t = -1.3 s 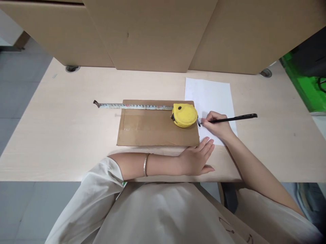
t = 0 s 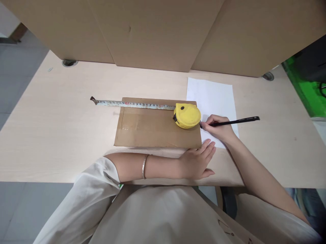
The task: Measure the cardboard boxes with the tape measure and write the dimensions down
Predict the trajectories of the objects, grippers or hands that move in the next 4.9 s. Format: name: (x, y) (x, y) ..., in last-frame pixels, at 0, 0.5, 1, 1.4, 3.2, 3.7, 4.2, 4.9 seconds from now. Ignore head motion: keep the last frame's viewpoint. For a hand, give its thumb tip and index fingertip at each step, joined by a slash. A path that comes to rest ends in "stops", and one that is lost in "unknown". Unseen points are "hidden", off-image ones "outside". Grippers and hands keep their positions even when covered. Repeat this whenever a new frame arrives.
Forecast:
small brown cardboard box: (158, 123) (158, 123) (158, 123) (158, 123) (136, 119) (167, 130) (165, 135) (165, 135)
yellow tape measure: (187, 115) (187, 115) (187, 115) (187, 115) (222, 71) (189, 86) (220, 92) (244, 87)
black pen: (233, 122) (231, 122) (234, 122) (216, 110) hidden (228, 114) stops
left hand: (215, 171)/(214, 148) (214, 171)/(214, 148) (214, 170)/(214, 148) (214, 170)/(214, 148) (123, 178)/(19, 153) (162, 177)/(160, 191) (88, 79)/(109, 82) (134, 60)/(126, 79)
right hand: (199, 124)/(209, 128) (197, 124)/(208, 128) (201, 125)/(213, 128) (208, 117)/(218, 127) (242, 40)/(211, 62) (186, 73)/(176, 79) (213, 86)/(204, 89) (230, 76)/(225, 90)

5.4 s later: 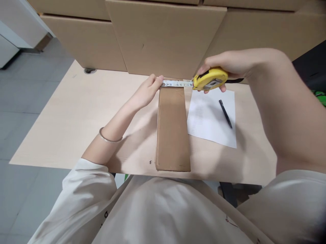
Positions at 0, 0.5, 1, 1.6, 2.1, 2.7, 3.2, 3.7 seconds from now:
small brown cardboard box: (173, 127) (173, 127) (173, 127) (151, 125) (160, 131) (168, 137) stops
yellow tape measure: (210, 79) (203, 81) (203, 83) (208, 80) (204, 90) (179, 101) (179, 101) (203, 105)
left hand: (164, 76)/(156, 84) (168, 71)/(170, 85) (168, 70)/(170, 84) (150, 96)/(150, 81) unknown
right hand: (194, 69)/(194, 85) (182, 78)/(186, 88) (178, 80)/(186, 90) (189, 71)/(192, 80) (187, 84)/(190, 92) (163, 101)/(170, 103) (164, 100)/(170, 104) (189, 102)/(195, 110)

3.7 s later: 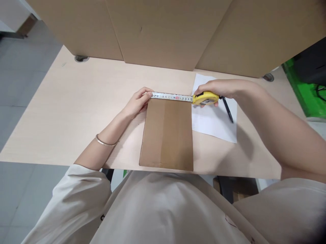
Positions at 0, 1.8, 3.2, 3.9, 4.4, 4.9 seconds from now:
small brown cardboard box: (168, 132) hidden (161, 122) stops
yellow tape measure: (206, 98) (212, 125) (206, 105) (218, 109) (213, 109) (214, 107)
right hand: (191, 95)/(197, 104) (197, 115)/(198, 127) (189, 99)/(196, 108) (202, 105)/(208, 114) (194, 106)/(201, 111) (195, 106)/(205, 109)

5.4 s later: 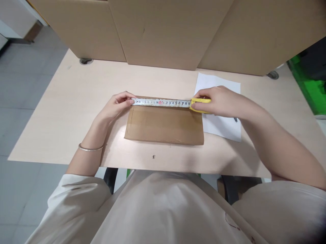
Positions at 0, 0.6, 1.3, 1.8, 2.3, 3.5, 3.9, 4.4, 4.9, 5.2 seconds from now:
yellow tape measure: (201, 105) (175, 112) (179, 113) stops
black pen: (235, 119) (235, 119) (232, 105) (239, 116) (236, 113) (236, 112) (234, 114) (236, 112) (236, 110) (232, 113)
left hand: (136, 101)/(136, 101) (149, 108)/(148, 89) (144, 103)/(145, 95) stops
right hand: (191, 106)/(196, 107) (165, 116)/(168, 105) (227, 113)/(242, 118) (203, 114)/(211, 114) (202, 116)/(212, 118) (201, 116)/(214, 120) (201, 117)/(212, 121) (205, 118)/(215, 120) (203, 117)/(214, 120) (199, 117)/(212, 121)

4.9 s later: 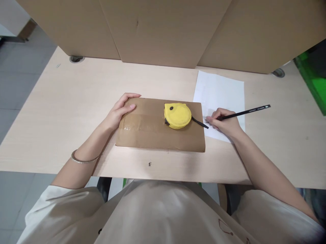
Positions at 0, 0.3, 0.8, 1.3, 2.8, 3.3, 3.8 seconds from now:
small brown cardboard box: (161, 125) (161, 125) (161, 125) (161, 125) (161, 125) (155, 119) (156, 116)
yellow tape measure: (178, 115) (178, 115) (178, 115) (178, 115) (182, 113) (193, 95) (207, 72)
left hand: (137, 105)/(139, 98) (137, 104)/(139, 98) (137, 105)/(139, 98) (137, 105)/(139, 98) (136, 103)/(135, 92) (104, 80)/(129, 98) (138, 174)/(130, 129)
right hand: (203, 119)/(216, 122) (200, 120)/(213, 124) (204, 120)/(216, 123) (207, 121)/(218, 123) (175, 125)/(181, 105) unknown

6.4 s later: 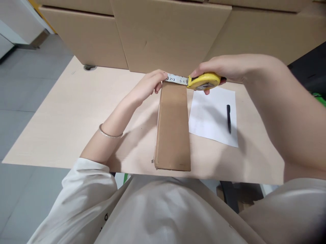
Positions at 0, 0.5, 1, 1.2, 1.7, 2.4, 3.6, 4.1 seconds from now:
small brown cardboard box: (174, 125) (158, 122) (167, 131) (174, 136) stops
yellow tape measure: (204, 81) (208, 89) (203, 95) (190, 103) (181, 102) (204, 102) (207, 105) (203, 105)
left hand: (166, 72)/(168, 81) (151, 104)/(152, 82) (152, 116)/(150, 101) (160, 122)/(156, 112) (154, 99)/(156, 96) (157, 103)/(160, 102) (156, 103)/(156, 99) (150, 187)/(148, 132)
right hand: (184, 76)/(190, 86) (201, 79)/(196, 88) (190, 83)/(192, 96) (173, 98)/(181, 104) (164, 103)/(174, 103) (189, 99)/(196, 107) (191, 102)/(198, 108) (189, 99)/(192, 106)

